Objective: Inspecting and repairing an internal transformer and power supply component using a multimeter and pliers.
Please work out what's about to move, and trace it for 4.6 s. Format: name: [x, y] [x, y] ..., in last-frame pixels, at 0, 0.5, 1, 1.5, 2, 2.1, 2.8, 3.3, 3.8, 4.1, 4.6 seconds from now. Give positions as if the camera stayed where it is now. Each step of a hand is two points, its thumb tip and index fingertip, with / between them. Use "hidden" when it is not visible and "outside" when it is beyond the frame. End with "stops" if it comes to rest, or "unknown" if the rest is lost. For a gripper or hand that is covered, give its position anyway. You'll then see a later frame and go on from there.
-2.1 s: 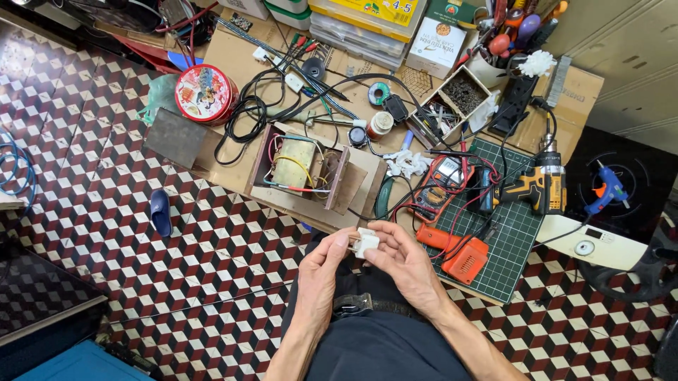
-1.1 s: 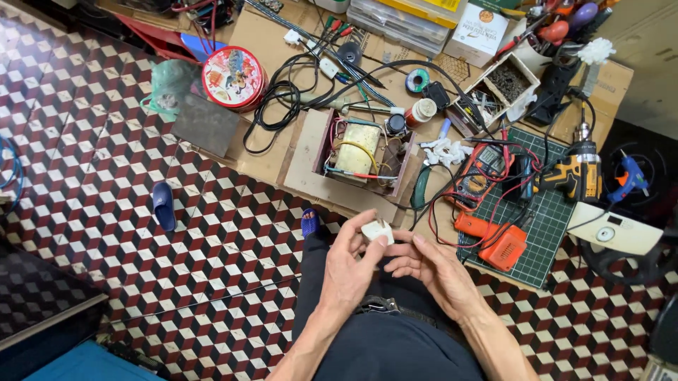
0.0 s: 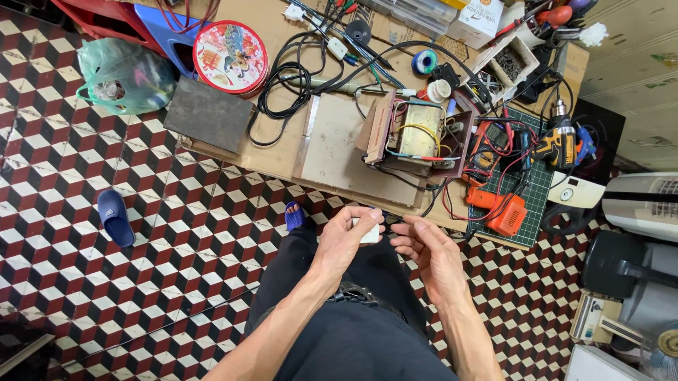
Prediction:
small white socket block: [370, 233] [367, 229] [323, 152] [340, 132] [337, 125] stops
transformer in open metal chassis: [420, 133] [420, 133] [420, 133] [420, 133] [420, 133] [420, 133] [409, 138] [410, 143] [396, 151] [398, 152] [408, 149]
red and black long-nose pliers: [514, 24] [514, 24] [514, 24] [514, 24] [514, 24] [514, 24] [514, 24] [514, 24] [514, 24] [524, 19] [534, 12]
left hand: [377, 214]/[377, 216] [374, 212]/[375, 215] [333, 159]/[324, 143] [346, 139]/[343, 120] [355, 131]/[349, 108] [358, 125]/[352, 111] [380, 97]/[365, 93] [380, 100]/[366, 99] [365, 115]/[359, 110] [364, 119]/[360, 111] [373, 111]/[369, 107]
right hand: [421, 224]/[406, 219] [420, 224]/[404, 219] [442, 248]/[426, 239] [447, 276]/[431, 266] [489, 212]/[471, 220] [510, 186]/[504, 180] [626, 15]/[613, 24] [565, 24]/[564, 7] [564, 6]/outside [555, 1]/outside [567, 3]/outside

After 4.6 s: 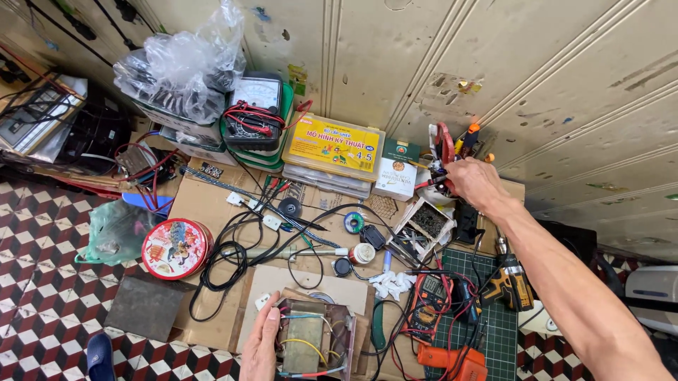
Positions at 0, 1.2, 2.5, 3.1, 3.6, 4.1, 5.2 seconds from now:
transformer in open metal chassis: [312, 341] [306, 336] [323, 262] [305, 330] [307, 335] [298, 362] [308, 366]
red and black long-nose pliers: [438, 180] [478, 265] [403, 292] [370, 358] [365, 350] [362, 313] outside
left hand: [271, 310]/[279, 295] [266, 306]/[271, 289] [295, 251]/[297, 222] [272, 371]/[266, 280] outside/[273, 290] outside/[275, 327] outside/[269, 322]
right hand: [452, 182]/[456, 178] [489, 267]/[479, 268] [383, 304]/[390, 291] outside/[346, 374] outside/[353, 376] [348, 350]/[358, 349] outside

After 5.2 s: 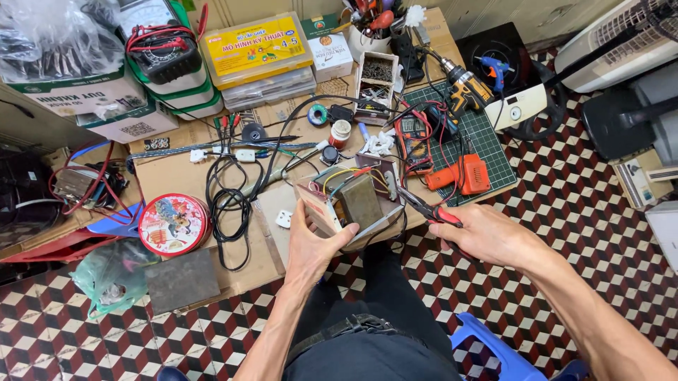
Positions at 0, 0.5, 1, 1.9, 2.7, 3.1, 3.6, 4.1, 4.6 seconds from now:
transformer in open metal chassis: [354, 201] [356, 205] [350, 202] [337, 203] [336, 212] [337, 213] [337, 219] [343, 216] [345, 215]
red and black long-nose pliers: [433, 213] [428, 204] [422, 199] [419, 222] [380, 236] [344, 224] [330, 221] [330, 216] [319, 206]
left hand: [355, 230]/[304, 197] [363, 234]/[309, 195] [354, 231]/[311, 196] [334, 231]/[305, 220] [300, 224]/[288, 220] [306, 237]/[295, 220] [300, 246]/[293, 222] [301, 243]/[294, 222] [302, 244]/[299, 223]
right hand: [432, 227]/[450, 242] [430, 216]/[448, 232] [426, 213]/[447, 232] [414, 230]/[411, 245] [382, 240]/[363, 253] [342, 226]/[322, 229] [330, 221]/[312, 217] [331, 213]/[316, 209] [324, 200]/[308, 198]

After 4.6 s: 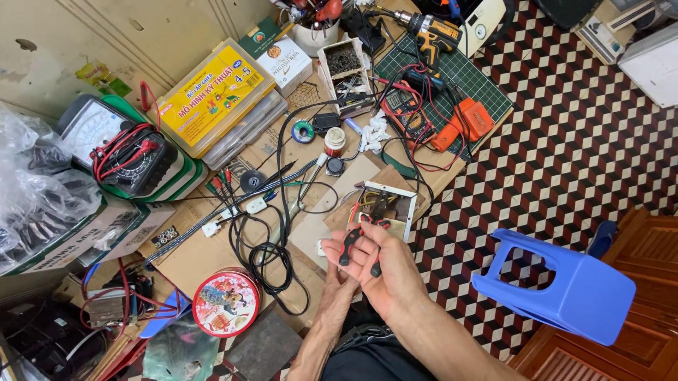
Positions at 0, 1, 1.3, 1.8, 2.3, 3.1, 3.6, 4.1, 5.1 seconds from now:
red and black long-nose pliers: [367, 231] [361, 233] [361, 234] [368, 234] [381, 234] [419, 235] [395, 246] [390, 240] [385, 225]
right hand: [369, 224]/[350, 228] [366, 222]/[351, 227] [365, 223]/[347, 224] [373, 220]/[360, 224] [390, 224]/[376, 233] [422, 229]/[407, 238] [398, 248]/[374, 255] [392, 237]/[370, 240] [386, 217]/[369, 217]

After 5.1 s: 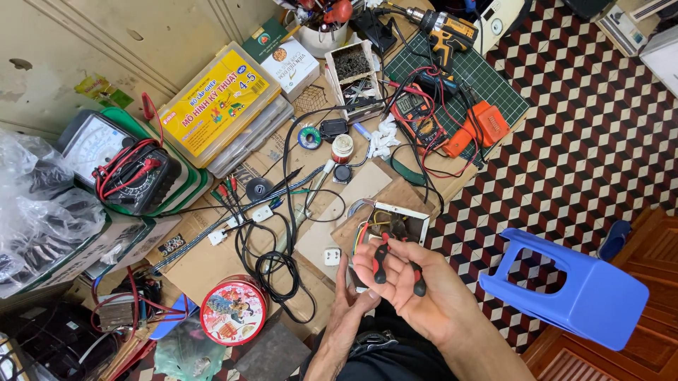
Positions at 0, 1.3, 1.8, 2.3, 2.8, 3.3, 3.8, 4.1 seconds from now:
transformer in open metal chassis: [390, 238] [390, 248] [388, 249] [384, 251] [390, 270] stops
red and black long-nose pliers: [394, 250] [414, 253] [419, 252] [459, 265] [399, 330] [417, 304] [441, 292] [450, 304]
left hand: [372, 290]/[342, 258] [377, 289]/[345, 259] [373, 287]/[342, 260] [367, 285]/[334, 259] [375, 323]/[382, 317] [386, 317]/[393, 309] [429, 301]/[430, 296] [435, 305]/[435, 302]
right hand: [395, 241]/[378, 240] [419, 245]/[406, 255] [425, 243]/[411, 252] [447, 270]/[435, 284] [407, 353]/[407, 366] [483, 308]/[444, 281] [502, 271]/[457, 273] [464, 318]/[452, 334]

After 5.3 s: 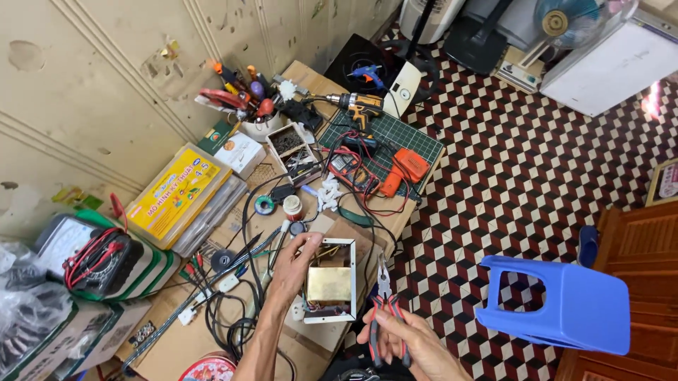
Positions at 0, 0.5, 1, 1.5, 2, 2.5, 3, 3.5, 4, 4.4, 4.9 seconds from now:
transformer in open metal chassis: [329, 280] [330, 278] [324, 287] [328, 287] [320, 290] [330, 284] [333, 270] [325, 263] [326, 260] [332, 269] [329, 281]
red and black long-nose pliers: [386, 305] [376, 303] [381, 305] [342, 297] [349, 301] [387, 229] [349, 213] [341, 209] [342, 209] [361, 212] [366, 282]
left hand: [316, 240]/[320, 241] [310, 237]/[319, 238] [301, 250]/[306, 250] [308, 249]/[313, 249] [300, 267]/[289, 257] [329, 266]/[321, 254] [336, 256]/[328, 252] [334, 249]/[326, 249] [334, 247]/[327, 247] [327, 256]/[321, 252] [315, 288]/[294, 277]
right hand: [382, 309]/[368, 321] [373, 307]/[359, 321] [378, 307]/[364, 325] [340, 298]/[327, 314] [350, 303]/[332, 317] [379, 237]/[370, 248] [345, 232]/[347, 231] [341, 230]/[341, 231] [341, 227]/[340, 228] [361, 222]/[366, 234] [370, 285]/[357, 302]

